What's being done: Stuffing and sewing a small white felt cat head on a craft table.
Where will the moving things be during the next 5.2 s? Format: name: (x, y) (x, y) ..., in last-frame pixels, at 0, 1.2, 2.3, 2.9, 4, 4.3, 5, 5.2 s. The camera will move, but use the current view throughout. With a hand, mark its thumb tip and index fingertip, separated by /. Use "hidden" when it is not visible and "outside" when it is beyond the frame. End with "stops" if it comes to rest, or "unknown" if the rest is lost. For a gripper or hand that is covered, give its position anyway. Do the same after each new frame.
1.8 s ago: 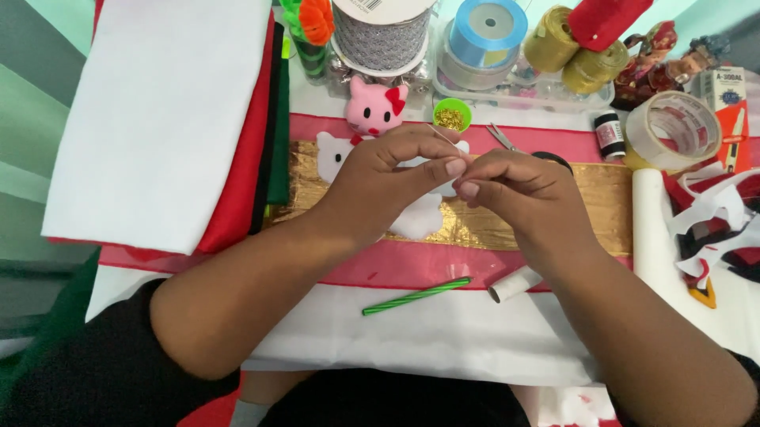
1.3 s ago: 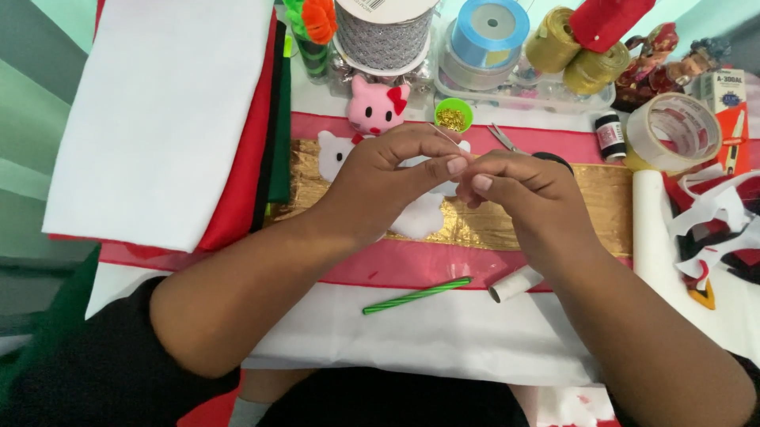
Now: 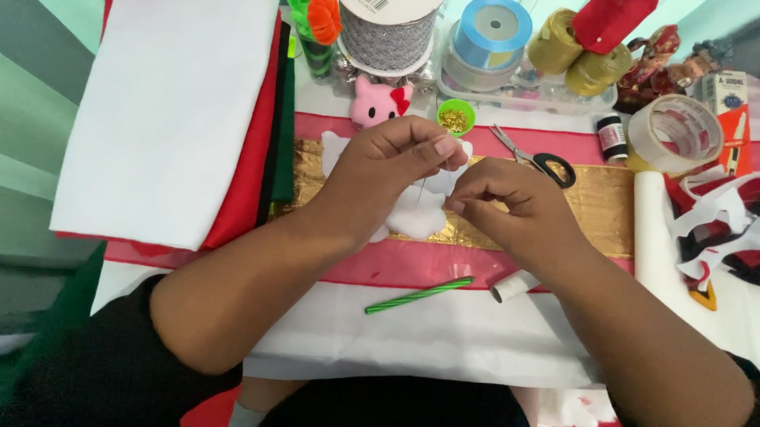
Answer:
white thread with sewing needle: (437, 172) (449, 166) (458, 173) (457, 195) (477, 180) (477, 184) (465, 174) (461, 170)
left hand: (448, 143)/(458, 153) (460, 149)/(464, 169) (454, 146)/(461, 165) (451, 193)/(452, 202) (466, 176)/(465, 191) (466, 176)/(465, 189) (443, 142)/(442, 159) (443, 142)/(443, 159)
right hand: (458, 200)/(454, 209) (454, 197)/(446, 183) (478, 178)/(475, 178) (472, 210)/(466, 214) (491, 180)/(490, 182) (490, 179)/(488, 175) (485, 180)/(490, 176) (478, 186)/(476, 171)

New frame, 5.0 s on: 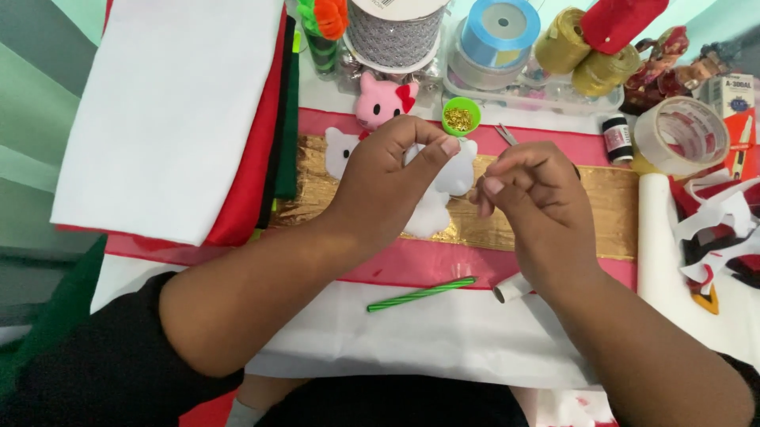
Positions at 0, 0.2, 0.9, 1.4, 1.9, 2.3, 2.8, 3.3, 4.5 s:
white thread with sewing needle: (471, 173) (468, 170) (470, 159) (486, 171) (495, 170) (494, 169) (483, 178) (481, 179) (482, 169)
left hand: (450, 141)/(449, 158) (451, 141)/(450, 158) (460, 147)/(461, 162) (476, 176)/(486, 171) (469, 168)/(490, 153) (468, 171)/(481, 166) (469, 174)/(475, 177) (469, 179)/(475, 185) (463, 174)/(474, 165)
right hand: (492, 180)/(496, 176) (485, 186)/(483, 171) (485, 181)/(471, 154) (494, 181)/(494, 166) (507, 171)/(507, 166) (505, 170)/(504, 168) (494, 176)/(492, 177) stops

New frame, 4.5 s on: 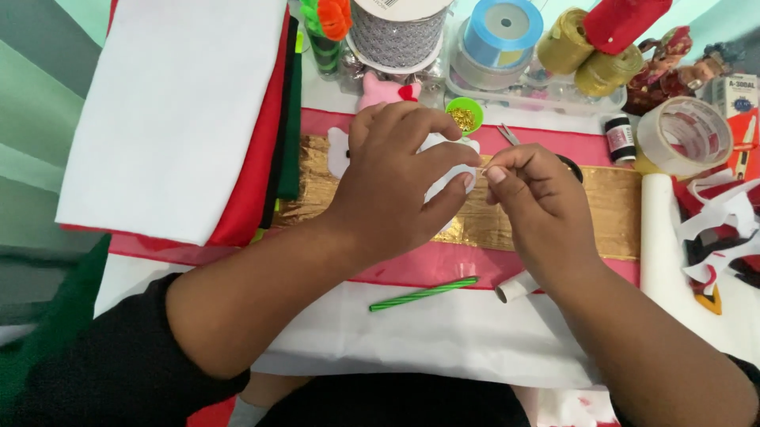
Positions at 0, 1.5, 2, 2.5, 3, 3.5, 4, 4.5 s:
white thread with sewing needle: (483, 168) (490, 178) (480, 180) (471, 184) (470, 184) (479, 178) (478, 172) (486, 178)
left hand: (465, 173)/(476, 165) (481, 184)/(478, 187) (472, 166)/(457, 181) (464, 178)/(446, 188) (452, 183)/(448, 188) (462, 181)/(460, 180) (454, 167)/(456, 171) (460, 178)/(467, 178)
right hand: (495, 171)/(490, 177) (502, 178)/(492, 190) (491, 178)/(485, 187) (480, 185)/(473, 193) (488, 178)/(486, 185) (494, 177)/(491, 179) (502, 168)/(495, 151) (508, 172)/(512, 154)

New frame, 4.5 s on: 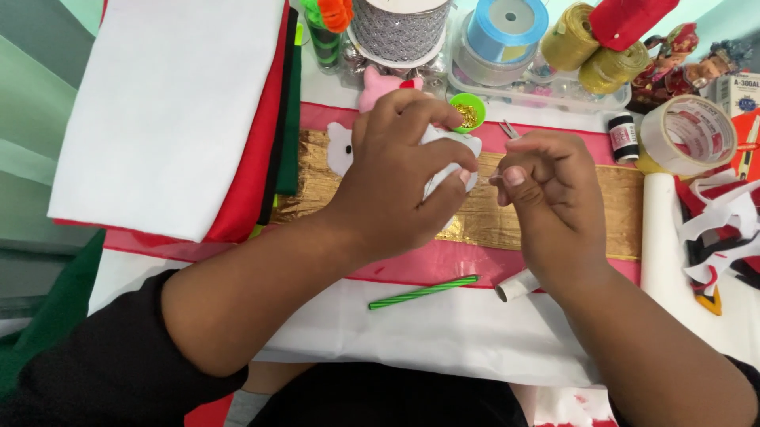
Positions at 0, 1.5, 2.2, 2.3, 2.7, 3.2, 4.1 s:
white thread with sewing needle: (489, 174) (493, 183) (502, 178) (502, 177) (486, 158) (483, 152) (478, 168)
left hand: (463, 174)/(470, 174) (477, 190)/(481, 191) (478, 198)/(477, 199) (478, 195)/(476, 197) (468, 156)/(471, 153) (473, 161)/(478, 157) (462, 152)/(457, 165)
right hand: (512, 169)/(516, 150) (509, 171)/(509, 148) (529, 148)/(537, 132) (529, 146)/(538, 131) (510, 170)/(503, 163) (480, 184)/(472, 175) (490, 173)/(493, 180)

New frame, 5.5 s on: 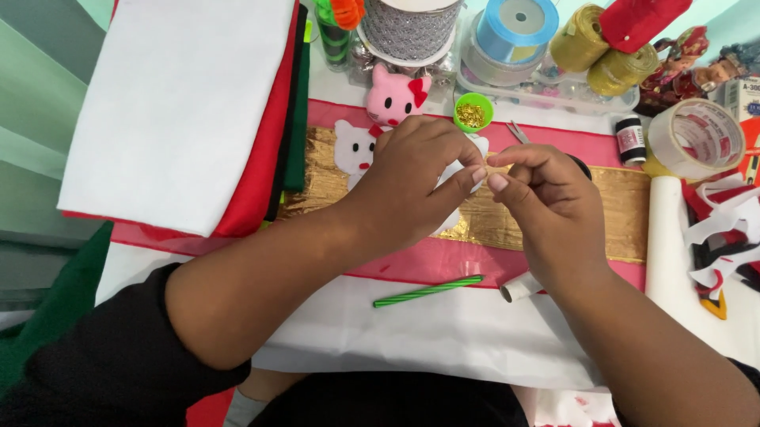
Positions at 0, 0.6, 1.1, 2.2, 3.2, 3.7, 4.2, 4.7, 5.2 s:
white thread with sewing needle: (488, 170) (492, 173) (494, 170) (479, 170) (471, 165) (480, 166) (483, 167) (488, 166) (502, 163)
left hand: (482, 169)/(475, 180) (482, 172)/(471, 179) (482, 174)/(476, 183) (469, 170)/(465, 176) (465, 171)/(460, 171) (473, 168)/(468, 172) (474, 168)/(481, 171) (476, 169)/(491, 167) (477, 170)/(502, 160)
right hand: (494, 177)/(493, 166) (512, 170)/(512, 170) (513, 169)/(511, 168) (494, 186)/(490, 169) (490, 188)/(480, 166) (489, 180)/(484, 164) (494, 175)/(491, 164) (499, 170)/(499, 160) (513, 165)/(519, 160)

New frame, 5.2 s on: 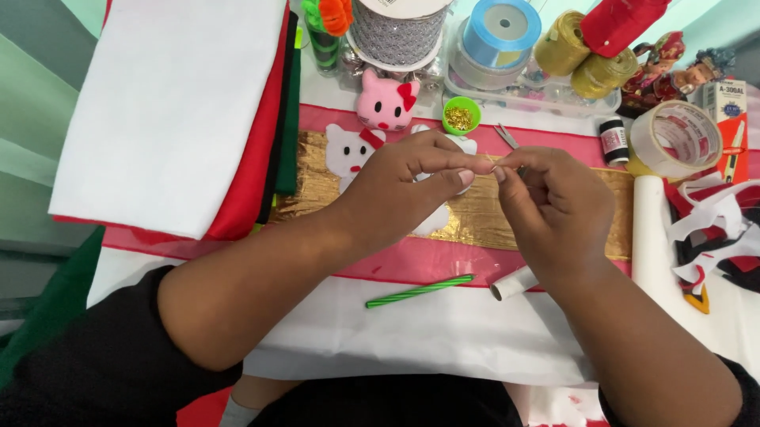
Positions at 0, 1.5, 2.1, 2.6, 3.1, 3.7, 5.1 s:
white thread with sewing needle: (492, 167) (478, 177) (483, 183) (485, 196) (482, 203) (469, 196) (467, 195)
left hand: (467, 174)/(491, 164) (473, 170)/(469, 178) (468, 175)/(468, 181) (466, 171)/(462, 179) (449, 160)/(448, 184) (459, 185)/(449, 180) (456, 186)/(453, 189)
right hand: (502, 168)/(508, 164) (486, 181)/(484, 187) (489, 183)/(487, 187) (486, 180)/(487, 185) (480, 184)/(475, 190) (477, 191)/(471, 196) (483, 188)/(478, 193)

